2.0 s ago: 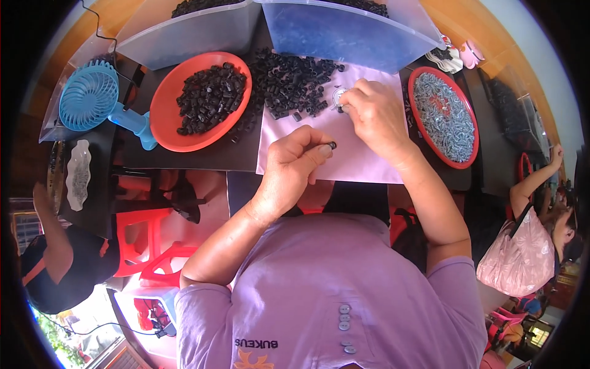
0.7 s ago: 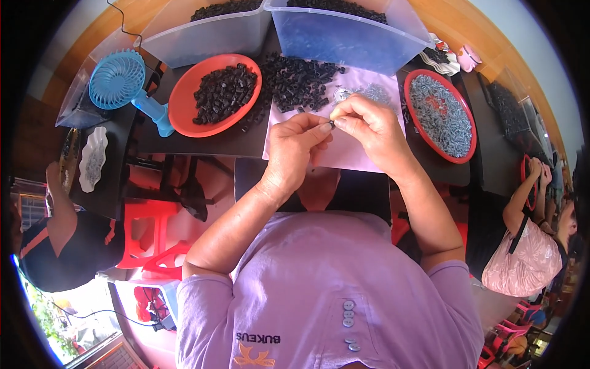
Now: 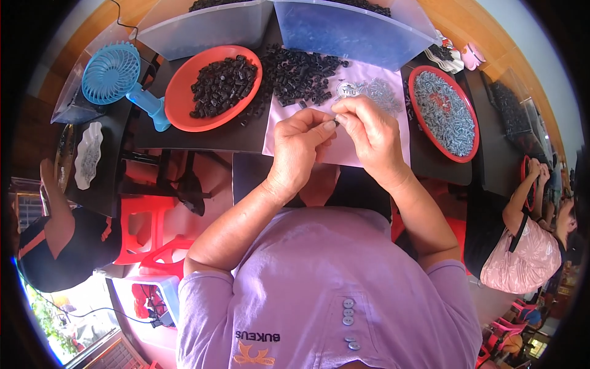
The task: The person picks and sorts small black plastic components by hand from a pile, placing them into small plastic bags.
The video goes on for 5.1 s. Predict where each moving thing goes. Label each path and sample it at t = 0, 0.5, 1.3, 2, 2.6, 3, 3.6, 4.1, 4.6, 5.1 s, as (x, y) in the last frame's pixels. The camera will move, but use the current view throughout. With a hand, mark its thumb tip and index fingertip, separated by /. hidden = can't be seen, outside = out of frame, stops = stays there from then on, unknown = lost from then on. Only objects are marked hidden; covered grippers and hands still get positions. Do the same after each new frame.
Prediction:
left hand: (331, 124)/(334, 124) (333, 124)/(335, 125) (337, 130)/(341, 128) (335, 131)/(338, 132) (332, 129)/(337, 130) (312, 125)/(324, 119) (266, 87)/(264, 82) (300, 75)/(295, 69) (317, 74)/(318, 71) (329, 96)/(335, 87)
right hand: (344, 117)/(342, 111) (351, 120)/(342, 117) (353, 121)/(345, 120) (346, 127)/(340, 125) (343, 134)/(330, 123) (312, 138)/(318, 117) (341, 100)/(332, 96) (357, 83)/(353, 75) (357, 80)/(354, 68) (361, 76)/(359, 66)

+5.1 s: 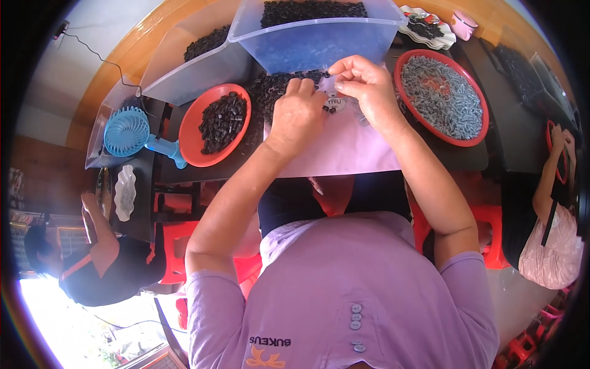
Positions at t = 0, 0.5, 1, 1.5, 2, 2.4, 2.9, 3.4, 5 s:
small black plastic component: hidden (330, 100) (329, 101) (325, 108) (327, 114) (327, 118) (331, 130) (323, 134) (321, 121)
left hand: (319, 110)/(321, 99) (329, 105)/(330, 102) (329, 106)/(331, 106) (327, 115)/(330, 116) (328, 119)/(332, 121) (325, 122)/(330, 124) (325, 133)/(331, 130) (318, 137)/(323, 136) (319, 126)/(321, 125)
right hand: (339, 83)/(333, 74) (338, 88)/(332, 76) (331, 97)/(323, 89) (330, 106)/(322, 100) (331, 110)/(327, 106) (333, 117)/(328, 111) (331, 138)/(329, 126) (350, 111)/(340, 109) (326, 113)/(321, 110)

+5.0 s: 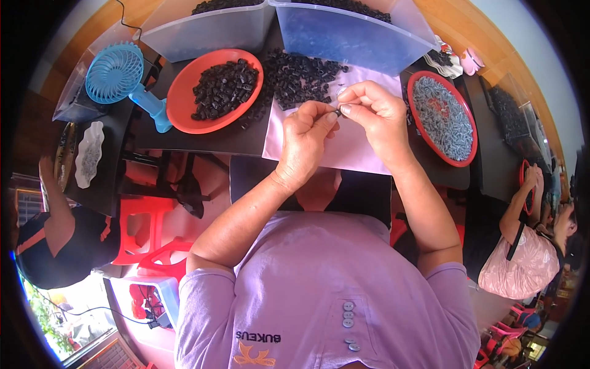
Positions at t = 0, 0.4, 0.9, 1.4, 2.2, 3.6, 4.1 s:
left hand: (333, 116)/(334, 117) (334, 116)/(337, 115) (340, 125)/(341, 126) (337, 124)/(338, 124) (321, 127)/(327, 121) (357, 108)/(354, 103) (356, 106)/(355, 106)
right hand: (346, 105)/(344, 101) (355, 112)/(344, 106) (356, 117)/(346, 113) (354, 118)/(344, 113) (325, 132)/(322, 117) (369, 97)/(369, 87) (366, 97)/(367, 87)

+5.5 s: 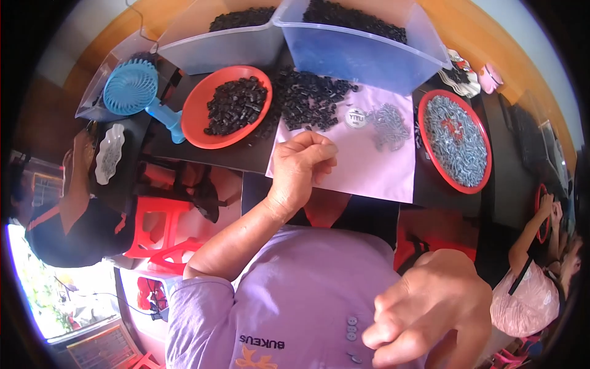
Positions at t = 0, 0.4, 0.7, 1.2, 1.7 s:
thin metal pin: hidden hidden (337, 155) (350, 138) (349, 137)
left hand: (330, 145)/(330, 149) (334, 157)/(336, 162) (327, 154)/(330, 158) (305, 105)/(299, 101) (302, 104)/(302, 102)
right hand: outside (381, 197)/(384, 193) (340, 157)/(341, 152) (351, 144)/(352, 138) (350, 141)/(350, 137)

